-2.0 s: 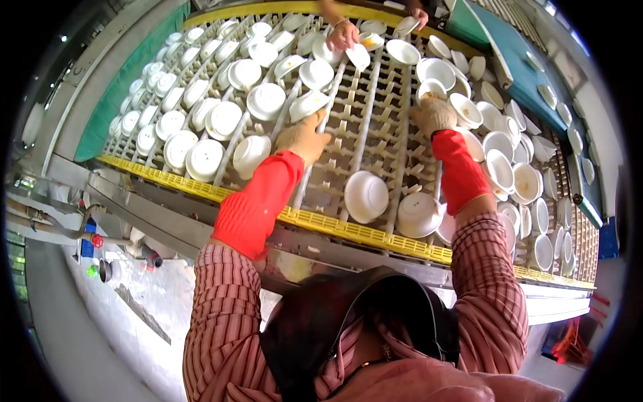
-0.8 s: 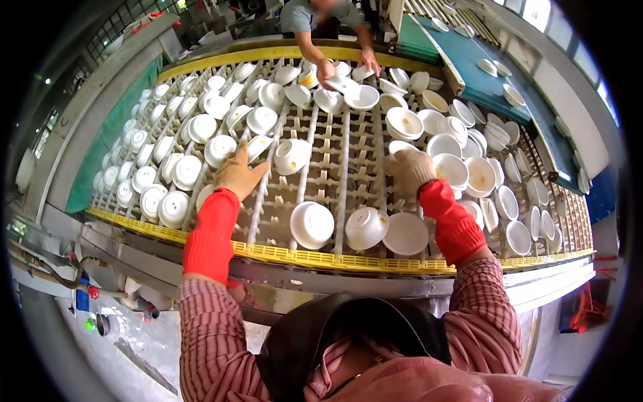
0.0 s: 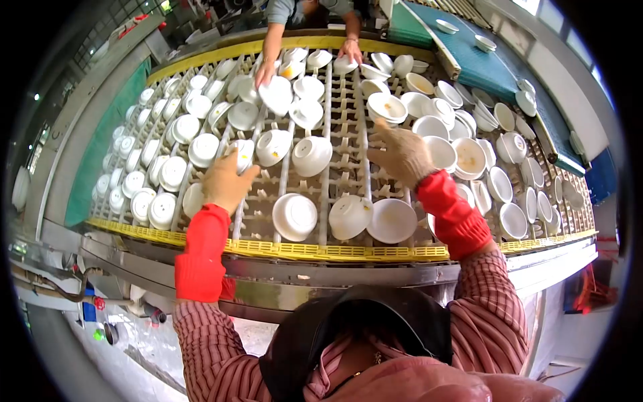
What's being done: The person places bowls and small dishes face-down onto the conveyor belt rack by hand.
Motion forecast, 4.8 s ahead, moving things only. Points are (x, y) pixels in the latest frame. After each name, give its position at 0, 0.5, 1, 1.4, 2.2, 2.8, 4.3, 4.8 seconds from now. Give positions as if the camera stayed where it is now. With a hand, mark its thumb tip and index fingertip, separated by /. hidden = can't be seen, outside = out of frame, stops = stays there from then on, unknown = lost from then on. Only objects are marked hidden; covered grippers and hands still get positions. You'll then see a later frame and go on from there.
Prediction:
white bowl with food specks: (351, 217) (295, 211) (239, 205) (197, 201) (225, 209) stops
white bowl: (438, 154) (429, 175) (400, 217) (263, 176) (265, 181) stops
white bowl: (391, 220) (391, 220) hidden hidden (402, 211) (375, 219) (340, 186) (340, 186)
white bowl: hidden hidden hidden hidden (420, 179) hidden (368, 193) (368, 193)
pinkish white bowl: hidden (455, 221) (455, 221) (455, 221) (455, 221) (455, 221) (455, 221) (432, 215)
left hand: (259, 172)/(243, 153) (368, 217)/(381, 203) (229, 184)/(229, 155) (235, 200)/(221, 188) (400, 242)/(388, 224) (379, 192)/(373, 192) (440, 211)/(442, 196) (437, 204)/(431, 202)
right hand: (370, 153)/(381, 134) (420, 154)/(429, 165) (395, 197)/(381, 185) (302, 173)/(299, 165) (418, 167)/(424, 161) (404, 156)/(399, 136) (472, 147)/(471, 155) (469, 159)/(472, 161)

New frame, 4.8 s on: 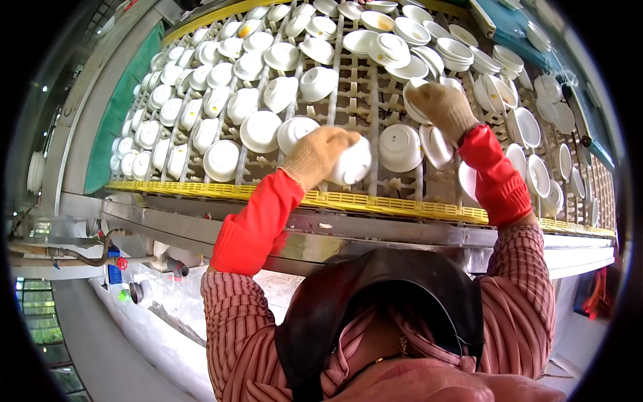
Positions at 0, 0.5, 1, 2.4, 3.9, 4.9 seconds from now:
small white bowl: (420, 100) (360, 110) (368, 111) (355, 111) stops
white bowl: hidden hidden (430, 115) (412, 83) (399, 108) (399, 108)
white bowl: hidden hidden hidden (420, 36) (443, 91) hidden
dirty white bowl: hidden hidden (476, 180) (476, 180) (475, 177) (504, 207)
left hand: (346, 144)/(346, 144) (340, 127)/(330, 123) (374, 111)/(364, 91) (429, 103)/(413, 98) (456, 194)/(470, 160) (520, 198)/(502, 195)
right hand: (408, 93)/(422, 99) (388, 100)/(396, 77) (415, 102)/(428, 108) (437, 48)/(441, 33) (494, 111)/(489, 96) (515, 155)/(508, 149)

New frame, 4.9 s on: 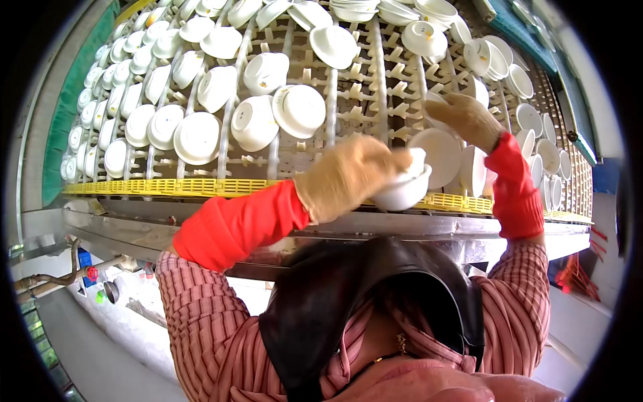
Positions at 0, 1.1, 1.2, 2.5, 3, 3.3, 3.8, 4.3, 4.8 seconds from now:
dirty white bowl: (402, 181) (350, 121) (350, 121) (350, 121) (350, 121) (350, 121) (350, 121) hidden hidden
small white dish: hidden (473, 99) (476, 101) (482, 111) (394, 39) (394, 39) (394, 39) hidden hidden
white bowl: (334, 45) (369, 54) (366, 59) (303, 71) (303, 71) hidden hidden hidden hidden
white bowl: hidden hidden hidden hidden hidden (491, 62) (476, 56) (472, 65) (454, 101)
left hand: (408, 167)/(393, 163) (362, 22)/(355, 24) (356, 29)/(347, 31) (317, 26)/(291, 19) (322, 39)/(301, 34) (336, 49)/(306, 39) (302, 36)/(292, 34) (426, 46)/(399, 26) (408, 17)/(397, 5)
right hand: (435, 112)/(426, 104) (470, 119)/(477, 99) (471, 131)/(476, 104) (490, 98)/(481, 86) (429, 38)/(428, 28) (492, 64)/(508, 58) (481, 48)/(479, 47) (480, 56)/(477, 52) (495, 82)/(497, 68)

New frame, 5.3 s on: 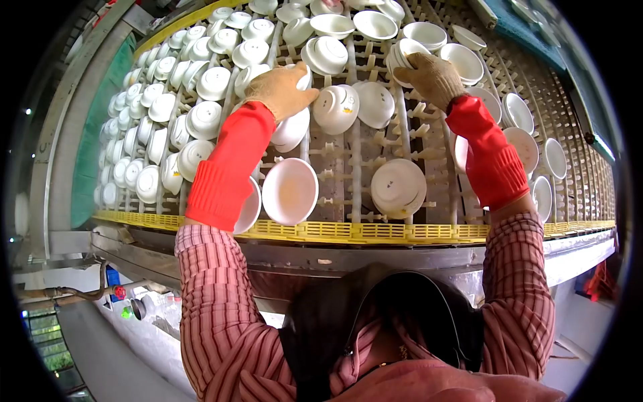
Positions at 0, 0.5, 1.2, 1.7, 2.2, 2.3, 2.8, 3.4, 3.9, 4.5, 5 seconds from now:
white bowl: (406, 61) (409, 70) (341, 165) (336, 188) (336, 188) (336, 188) (336, 188) hidden hidden hidden hidden
white bowl with yellow residue: (289, 191) (289, 191) (289, 191) (293, 192) (269, 179) (271, 181) (271, 181) hidden hidden hidden hidden
pinkish white bowl: (245, 204) (245, 204) (245, 204) (245, 204) (245, 204) (227, 175) (244, 208) hidden hidden hidden hidden
white bowl: hidden hidden hidden (488, 220) (488, 220) (488, 220) (488, 195) (465, 153) (447, 126) (450, 117) (450, 95)
small white dish: hidden hidden hidden hidden hidden hidden (576, 188) (572, 163) (563, 148) (552, 152) (567, 149)
white bowl: hidden hidden hidden hidden hidden hidden (497, 154) (497, 154) (497, 154) (497, 154) (487, 163)
left hand: (314, 86)/(301, 63) (339, 43)/(312, 36) (368, 140)/(359, 121) (316, 201)/(291, 169) (252, 156)/(244, 163) (252, 166)/(228, 170) (220, 190)/(228, 180) (448, 139)/(414, 131) (419, 70)/(407, 50) (456, 145)/(445, 126) (441, 102)/(412, 99)
right hand: (397, 71)/(408, 66) (421, 59)/(414, 43) (405, 85)/(412, 70) (481, 128)/(483, 135) (490, 180)/(499, 131) (480, 214)/(483, 160) (480, 212)/(484, 204) (544, 162)/(548, 163) (541, 177)/(544, 179) (575, 139)/(557, 136) (486, 169)/(481, 142)

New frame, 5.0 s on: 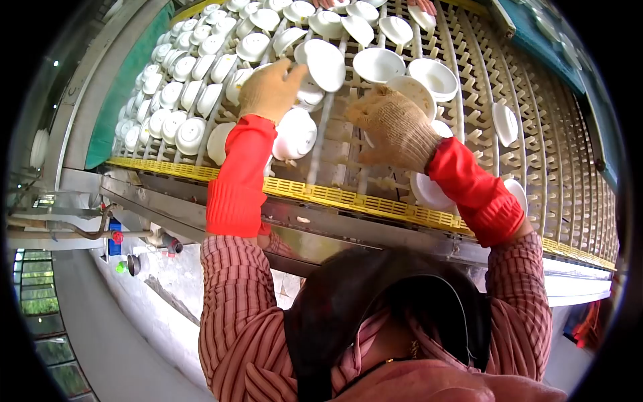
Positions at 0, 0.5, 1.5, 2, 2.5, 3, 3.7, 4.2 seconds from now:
white bowl: (323, 64) (338, 61) hidden hidden hidden hidden hidden hidden
white bowl: (374, 131) (285, 138) hidden hidden hidden hidden hidden hidden
white bowl: (433, 79) (459, 89) (446, 95) (395, 108) (395, 108) hidden hidden hidden
small white dish: hidden hidden hidden (476, 82) (455, 94) (446, 111) hidden hidden
white bowl: hidden hidden (427, 50) (427, 50) (427, 50) (460, 74) (492, 114) (497, 143)
left hand: (300, 72)/(288, 73) (287, 105)/(284, 105) (350, 78)/(335, 69) (383, 68)/(380, 64) (424, 66)/(414, 50) (470, 92)/(451, 75) (497, 99)/(479, 101) (438, 77)/(415, 52)
right hand: (364, 135)/(361, 108) (478, 112)/(477, 108) (463, 83)/(455, 77) (469, 102)/(476, 91) (481, 90)/(474, 80) (497, 145)/(507, 120) (494, 221)/(493, 189) (517, 206)/(511, 184)

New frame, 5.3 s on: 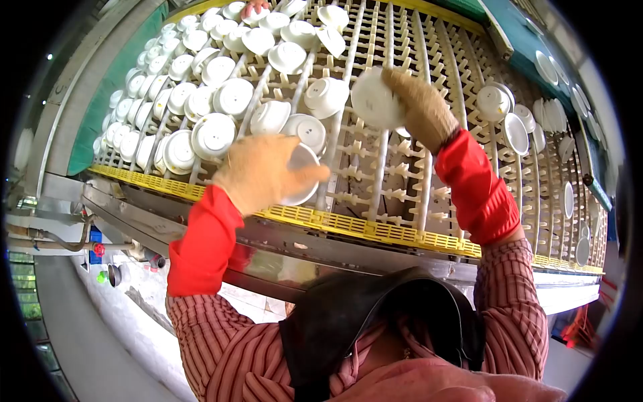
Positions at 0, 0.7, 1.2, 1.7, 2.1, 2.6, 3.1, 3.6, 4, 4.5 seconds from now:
white bowl: (378, 97) (364, 75) (364, 75) (364, 75) (364, 75) (364, 75) hidden hidden hidden hidden
pinkish white bowl: (297, 174) (315, 165) (352, 156) stops
small white dish: (515, 134) (518, 130) (496, 135) (375, 112) (380, 111) (379, 109) (372, 110) stops
white bowl: hidden hidden hidden hidden (555, 212) (555, 212) (555, 212) (562, 213) (533, 250) (514, 215)
left hand: (314, 172)/(287, 147) (317, 139)/(323, 132) (281, 117)/(270, 99) (275, 119)/(264, 103) (368, 123)/(358, 97) (380, 135)/(367, 117) (376, 137)/(358, 121) (512, 246)/(518, 223) (527, 255)/(543, 226) (514, 235)/(503, 220)
right hand: (386, 90)/(378, 81) (505, 136)/(522, 120) (501, 115)/(492, 116) (470, 110)/(454, 103) (515, 100)/(518, 106) (483, 90)/(484, 87) (537, 166)/(548, 155) (546, 223)/(554, 208) (545, 240)/(550, 218) (561, 224)/(564, 214)

